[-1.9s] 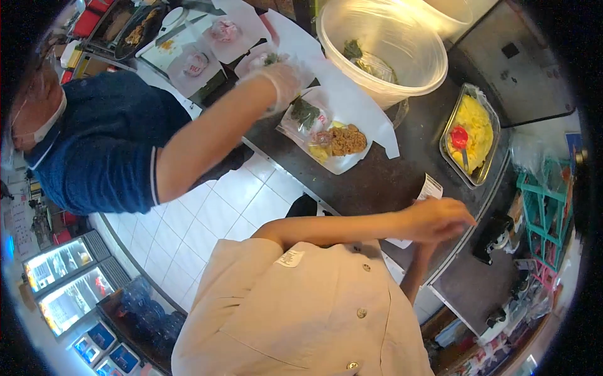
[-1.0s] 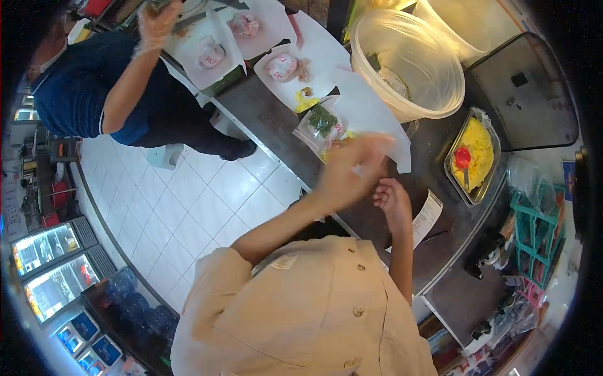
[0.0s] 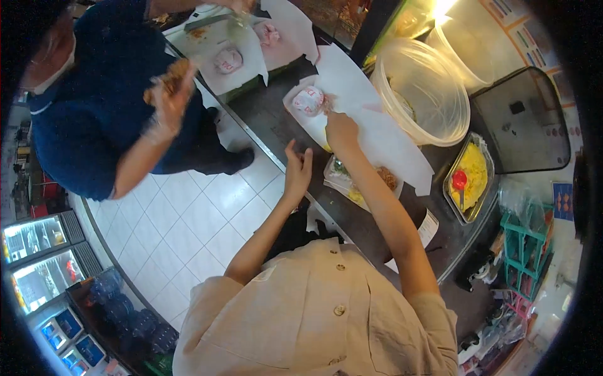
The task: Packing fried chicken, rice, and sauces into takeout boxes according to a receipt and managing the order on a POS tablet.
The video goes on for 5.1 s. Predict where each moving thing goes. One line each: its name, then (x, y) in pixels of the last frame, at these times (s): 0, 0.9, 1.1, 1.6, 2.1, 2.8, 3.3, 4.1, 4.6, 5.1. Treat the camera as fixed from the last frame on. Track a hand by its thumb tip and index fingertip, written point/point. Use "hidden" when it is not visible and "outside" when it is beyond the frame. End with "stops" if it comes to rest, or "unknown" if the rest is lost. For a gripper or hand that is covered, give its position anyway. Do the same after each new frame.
red takeout box with chicken and sauce packets: (363, 180) (363, 180) (363, 180) (363, 180) (375, 189) (398, 206) (398, 210) (392, 210) stops
left hand: (309, 151)/(292, 142) (259, 186)/(253, 180) (254, 191)/(250, 186) (292, 126)/(287, 124) (348, 185)/(343, 174) (379, 168)/(368, 177) (370, 189)/(360, 195) (375, 200)/(371, 187) (376, 194)/(379, 179) (369, 203)/(374, 187)
right hand: (331, 120)/(334, 122) outside (295, 113)/(301, 125) (376, 227)/(373, 233) (394, 218)/(391, 220) (447, 207)/(448, 201) (435, 217)/(436, 212) (406, 229)/(421, 219) (419, 228)/(428, 212) (409, 230)/(423, 215)

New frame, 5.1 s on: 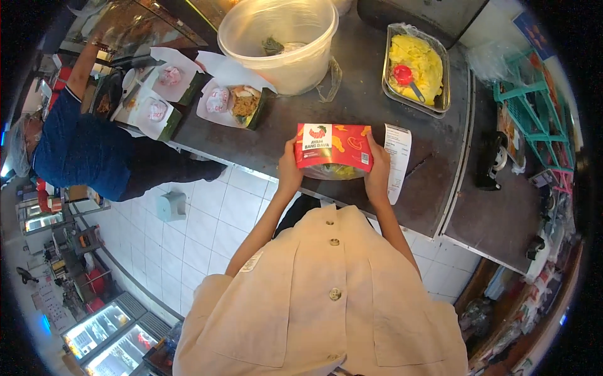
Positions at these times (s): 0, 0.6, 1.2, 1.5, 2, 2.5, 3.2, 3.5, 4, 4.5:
red takeout box with chicken and sauce packets: (334, 150) (337, 154) (339, 156) (339, 155) (351, 151) (375, 152) (374, 150) (365, 145) (345, 145) (327, 145)
left hand: (303, 153)/(299, 135) (310, 179)/(302, 141) (326, 187)/(312, 150) (324, 185)/(325, 153) (331, 181)/(338, 159) (338, 179)/(349, 159) (335, 172)/(345, 155) (339, 172)/(345, 154) (335, 173)/(350, 158) (327, 165)/(337, 151)
right hand: (369, 158)/(372, 134) (358, 178)/(372, 138) (362, 172)/(356, 148) (357, 175)/(352, 151) (365, 164)/(377, 141) (508, 180)/(505, 188) (478, 203)/(473, 209) (390, 168)/(383, 181) (349, 166)/(345, 175) (349, 165)/(348, 180)

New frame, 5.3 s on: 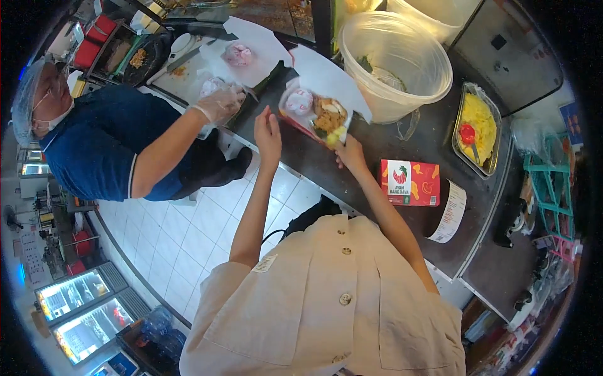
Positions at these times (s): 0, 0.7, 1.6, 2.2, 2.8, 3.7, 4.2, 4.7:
red takeout box with rice and sliced chicken: (316, 115) (393, 170) (412, 176) (407, 175) (411, 177) (406, 178) (404, 171) (400, 172)
left hand: (271, 117)/(267, 109) (360, 147)/(355, 157) (391, 156)/(394, 134) (393, 176)/(391, 160) (396, 163)/(395, 149) (399, 199)/(405, 163) (395, 188)/(412, 172) (398, 194)/(416, 181)
right hand: (337, 141)/(339, 143) (428, 194)/(425, 195) (443, 192)/(448, 188) (433, 193)/(442, 191) (447, 189)/(451, 180) (425, 207)/(434, 181) (425, 202)/(436, 179) (461, 200)/(463, 191)

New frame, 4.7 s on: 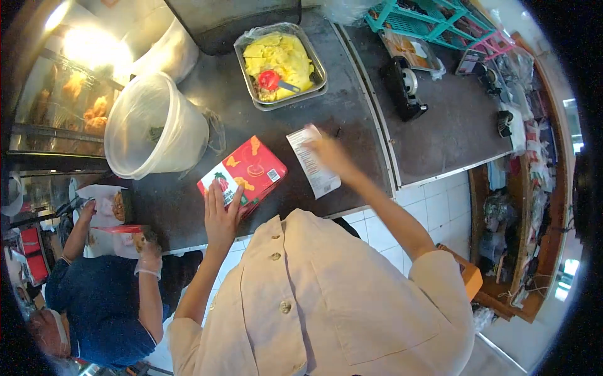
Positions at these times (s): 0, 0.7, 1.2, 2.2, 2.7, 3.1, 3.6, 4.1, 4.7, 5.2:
red takeout box with chicken and sauce packets: (251, 199) (251, 199) (251, 199) (251, 199) (251, 199) (251, 199) (252, 197) (369, 188) (437, 148) (444, 143)
red takeout box with rice and sliced chicken: (243, 176) (249, 164) (246, 166) (238, 172) (228, 200) (179, 210) (238, 183) (382, 176) (459, 138) (457, 145)
narrow receipt with QR code: (314, 162) (314, 162) (314, 162) (317, 162) (259, 171) (259, 176) (267, 198) (380, 148) (453, 159) (442, 122)
left hand: (243, 207)/(241, 185) (257, 195)/(253, 177) (254, 199)/(248, 181) (253, 198)/(227, 162) (246, 221)/(213, 181) (203, 239)/(149, 215) (211, 203)/(206, 197) (349, 186)/(343, 177) (441, 155)/(430, 129) (406, 170)/(393, 162)
right hand: (311, 145)/(312, 131) (429, 112)/(425, 113) (365, 137)/(363, 147) (320, 155)/(327, 131) (269, 176)/(257, 151) (269, 182)/(258, 155) (259, 159)/(257, 159) (407, 173)/(397, 164) (469, 136)/(461, 135) (457, 79)/(463, 73)

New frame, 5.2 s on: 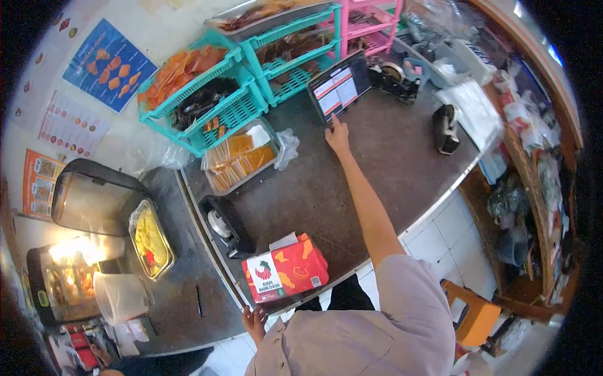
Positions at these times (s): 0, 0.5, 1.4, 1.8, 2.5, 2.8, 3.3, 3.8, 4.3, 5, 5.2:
takeout box with rice and dark fried chicken: (139, 329) (139, 329) (139, 329) (139, 329) (139, 329) (139, 329) (139, 329) (139, 329) (151, 327) (168, 323) (172, 320)
takeout box with rice and golden fried chicken: (127, 332) (127, 332) (127, 332) (127, 332) (127, 332) (127, 332) (127, 332) (127, 332) (138, 331) (155, 325) (155, 325)
clear packet of green leaves: hidden hidden hidden hidden hidden hidden (120, 284) (119, 327) (146, 321) stops
clear packet of green leaves: hidden hidden hidden hidden hidden hidden (107, 288) (133, 328) (163, 315) stops
left hand: (255, 309)/(245, 303) (252, 325)/(241, 319) outside outside (109, 360)/(109, 357) (114, 359)/(114, 356) (108, 349)/(108, 346) (109, 339)/(106, 336) (126, 338)/(128, 338) (64, 350)/(61, 343) (75, 346)/(72, 342)
right hand: (327, 129)/(333, 113) (323, 127)/(330, 109) outside (121, 367)/(128, 371) (127, 309)/(126, 304) (118, 303)/(118, 299) (96, 316)/(99, 314) (117, 340)/(117, 336) (148, 337)/(145, 330) (147, 335)/(145, 332) (137, 318)/(136, 315)

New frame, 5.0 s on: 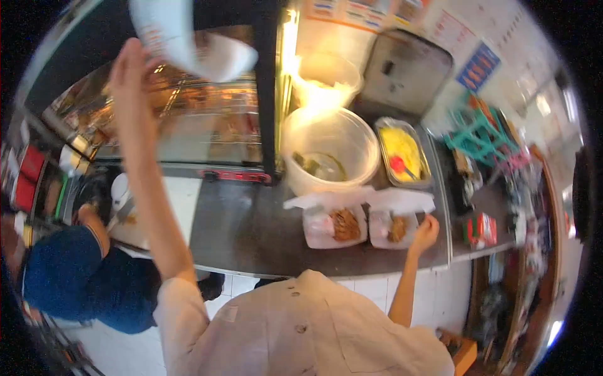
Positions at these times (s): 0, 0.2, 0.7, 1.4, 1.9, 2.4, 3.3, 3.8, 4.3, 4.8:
receipt with orange highlights: (179, 36) (239, 56) (394, 224) (383, 227) (384, 228) (382, 227) (381, 217) (368, 232) (361, 237) (345, 241)
red scoop with gray handle: (398, 164) (398, 164) (400, 167) (395, 153) (400, 170) (408, 163) (425, 206) (401, 155) (401, 168) (414, 179)
left hand: (137, 56)/(139, 48) (255, 105)/(245, 90) (383, 227)/(379, 218) (374, 235)/(367, 227) (377, 234)/(370, 226) (374, 233)/(368, 226) (372, 221)/(363, 209) (358, 238)/(350, 229) (351, 243)/(343, 235) (334, 249)/(325, 241)
right hand: (427, 221)/(427, 217) (437, 198)/(437, 195) (412, 178)/(419, 178) (404, 165)/(403, 164) (407, 173)/(408, 173) (421, 165)/(421, 171) (440, 223)/(438, 221) (402, 167)/(402, 169) (410, 168)/(416, 174) (437, 184)/(438, 191)

